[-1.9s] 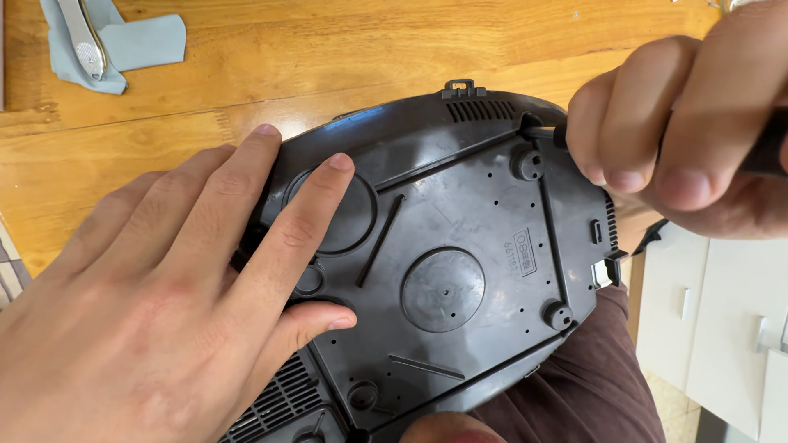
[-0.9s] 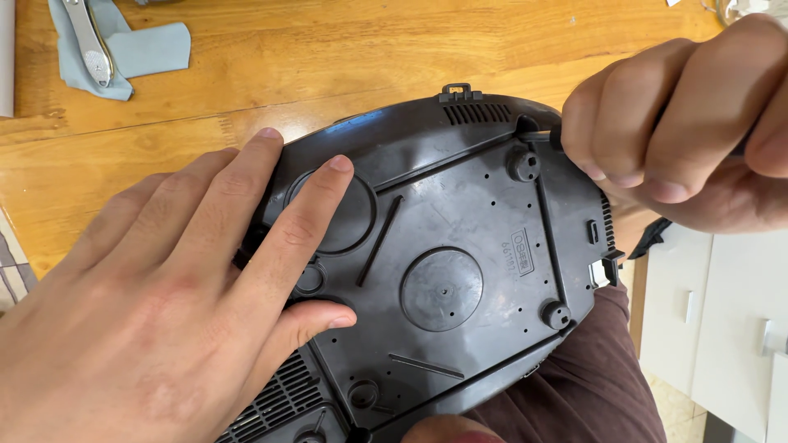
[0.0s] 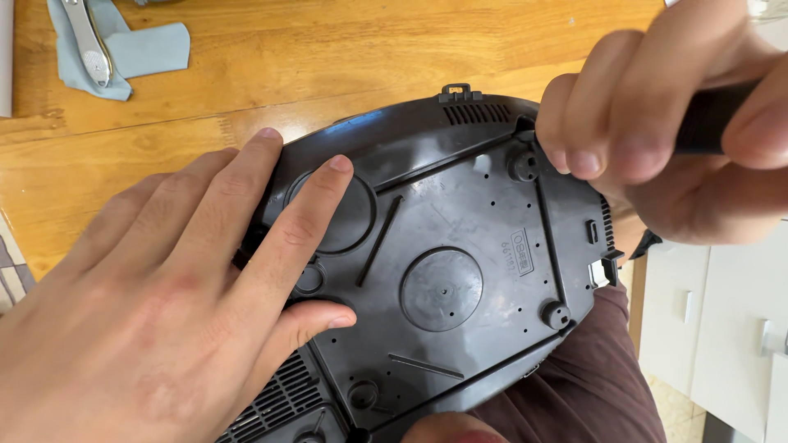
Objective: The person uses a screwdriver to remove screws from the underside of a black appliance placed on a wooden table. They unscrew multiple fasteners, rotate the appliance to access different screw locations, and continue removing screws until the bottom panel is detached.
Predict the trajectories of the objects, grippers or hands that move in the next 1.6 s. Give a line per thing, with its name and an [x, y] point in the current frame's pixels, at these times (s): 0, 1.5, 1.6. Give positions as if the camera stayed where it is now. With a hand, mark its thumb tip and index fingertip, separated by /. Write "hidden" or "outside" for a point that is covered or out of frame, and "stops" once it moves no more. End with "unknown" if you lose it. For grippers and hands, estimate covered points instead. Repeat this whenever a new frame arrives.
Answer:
black-handled screwdriver: [689, 123] [655, 112] [655, 112]
right hand: [765, 135]/[725, 160] [771, 145]/[742, 126] [775, 127]/[715, 114]

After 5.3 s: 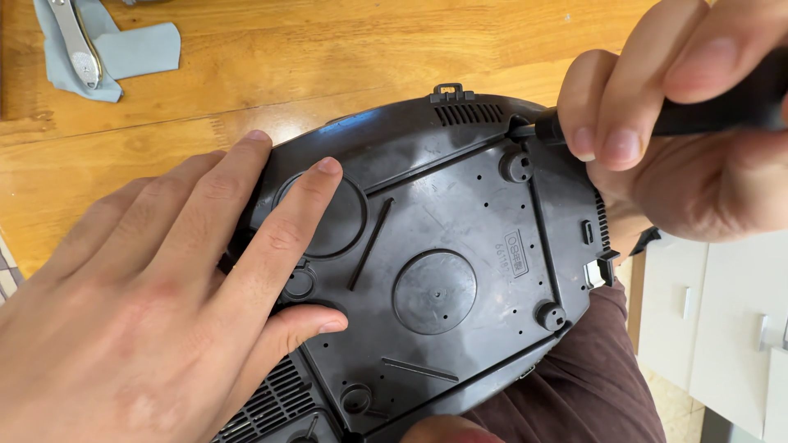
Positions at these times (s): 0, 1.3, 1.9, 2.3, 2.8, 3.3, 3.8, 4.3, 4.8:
black-handled screwdriver: [667, 117] [669, 99] [655, 103] [663, 108] [698, 109] [683, 111] stops
right hand: [773, 139]/[702, 87] outside/[714, 128] [783, 148]/[760, 116] outside/[691, 91] [787, 130]/[711, 137] outside/[713, 139] outside/[719, 128] outside/[754, 116] outside/[755, 130]

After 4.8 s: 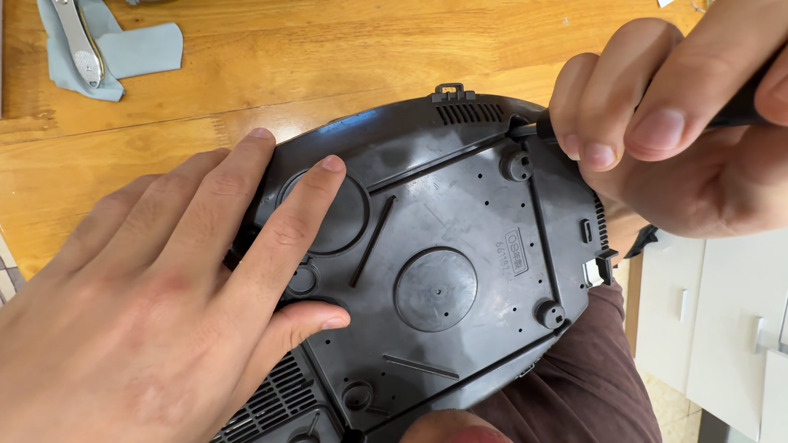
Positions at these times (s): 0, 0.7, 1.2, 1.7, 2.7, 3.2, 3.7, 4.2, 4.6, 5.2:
black-handled screwdriver: [671, 111] [658, 114] [668, 130] [654, 119] [653, 122] [655, 121] [662, 112] [644, 120] [657, 101] [636, 122]
right hand: [786, 130]/[741, 126] [777, 134]/[749, 133] [781, 131]/[721, 120] outside/[764, 114] [776, 101]/[699, 155] outside/[709, 140] [786, 153]/[766, 113] [786, 123]/[762, 120] [776, 133]/[757, 73] [784, 152]/[746, 133]

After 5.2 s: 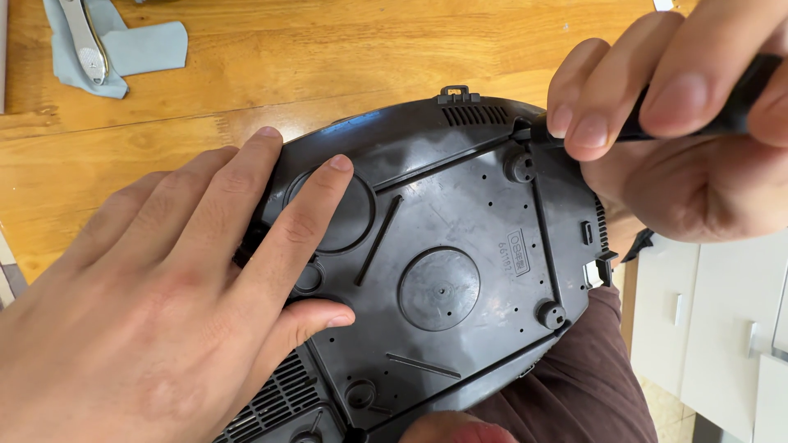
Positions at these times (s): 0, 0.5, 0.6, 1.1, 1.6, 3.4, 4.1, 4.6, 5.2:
black-handled screwdriver: [638, 123] [664, 118] [665, 127] [667, 100] [694, 110] hidden [723, 216] [608, 149] [564, 135]
black rice cooker: [421, 265] [422, 266] [420, 265] [420, 264] [422, 264] hidden hidden hidden [350, 164]
right hand: [780, 153]/[744, 134] [781, 150]/[760, 49] [738, 184]/[764, 109] [759, 149]/[763, 25] outside/[741, 128] unknown

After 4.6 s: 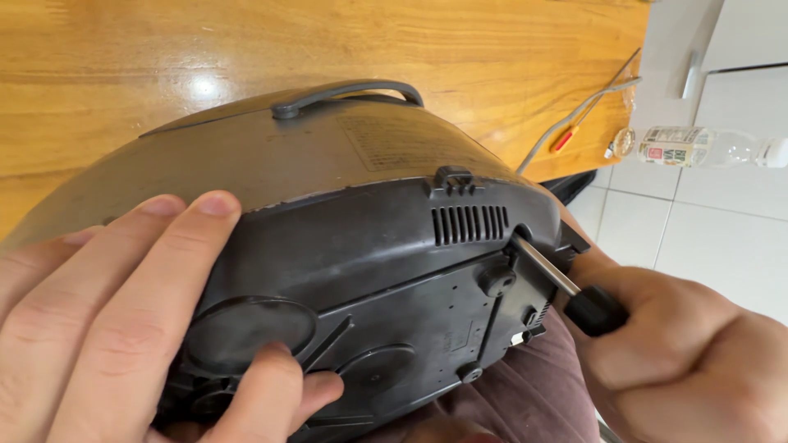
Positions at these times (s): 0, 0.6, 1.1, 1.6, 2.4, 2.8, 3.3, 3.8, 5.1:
black-handled screwdriver: [598, 313] [567, 282] [569, 285] [577, 288] [583, 281] [576, 284] [577, 286] [577, 293] [704, 382]
black rice cooker: hidden [334, 277] [342, 278] [347, 279] [346, 277] [346, 278] [346, 282] [341, 283] [379, 355]
right hand: [614, 376]/[647, 422] [595, 390]/[646, 421] [652, 400]/[648, 423] [717, 424]/[646, 424] [654, 397]/[649, 419] [591, 371]/[645, 422] outside/[664, 426] outside outside

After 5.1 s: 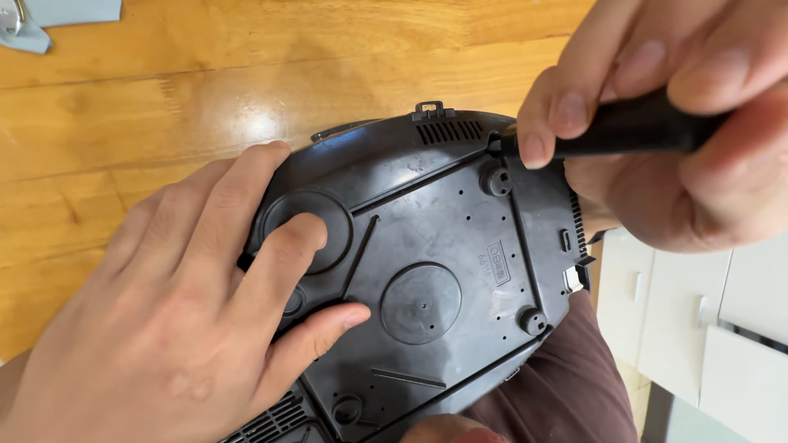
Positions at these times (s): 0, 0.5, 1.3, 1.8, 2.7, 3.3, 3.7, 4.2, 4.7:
black-handled screwdriver: [625, 128] [625, 131] [644, 128] [636, 131] [639, 133] [662, 77] [672, 77] [650, 117] [653, 117]
right hand: [763, 125]/[706, 100] [744, 99]/[698, 114] [772, 89]/[691, 123] [776, 101]/[680, 131] [776, 109]/[683, 137] outside/[701, 82] outside/[712, 77] [784, 89]/[691, 105] [784, 91]/[700, 112]

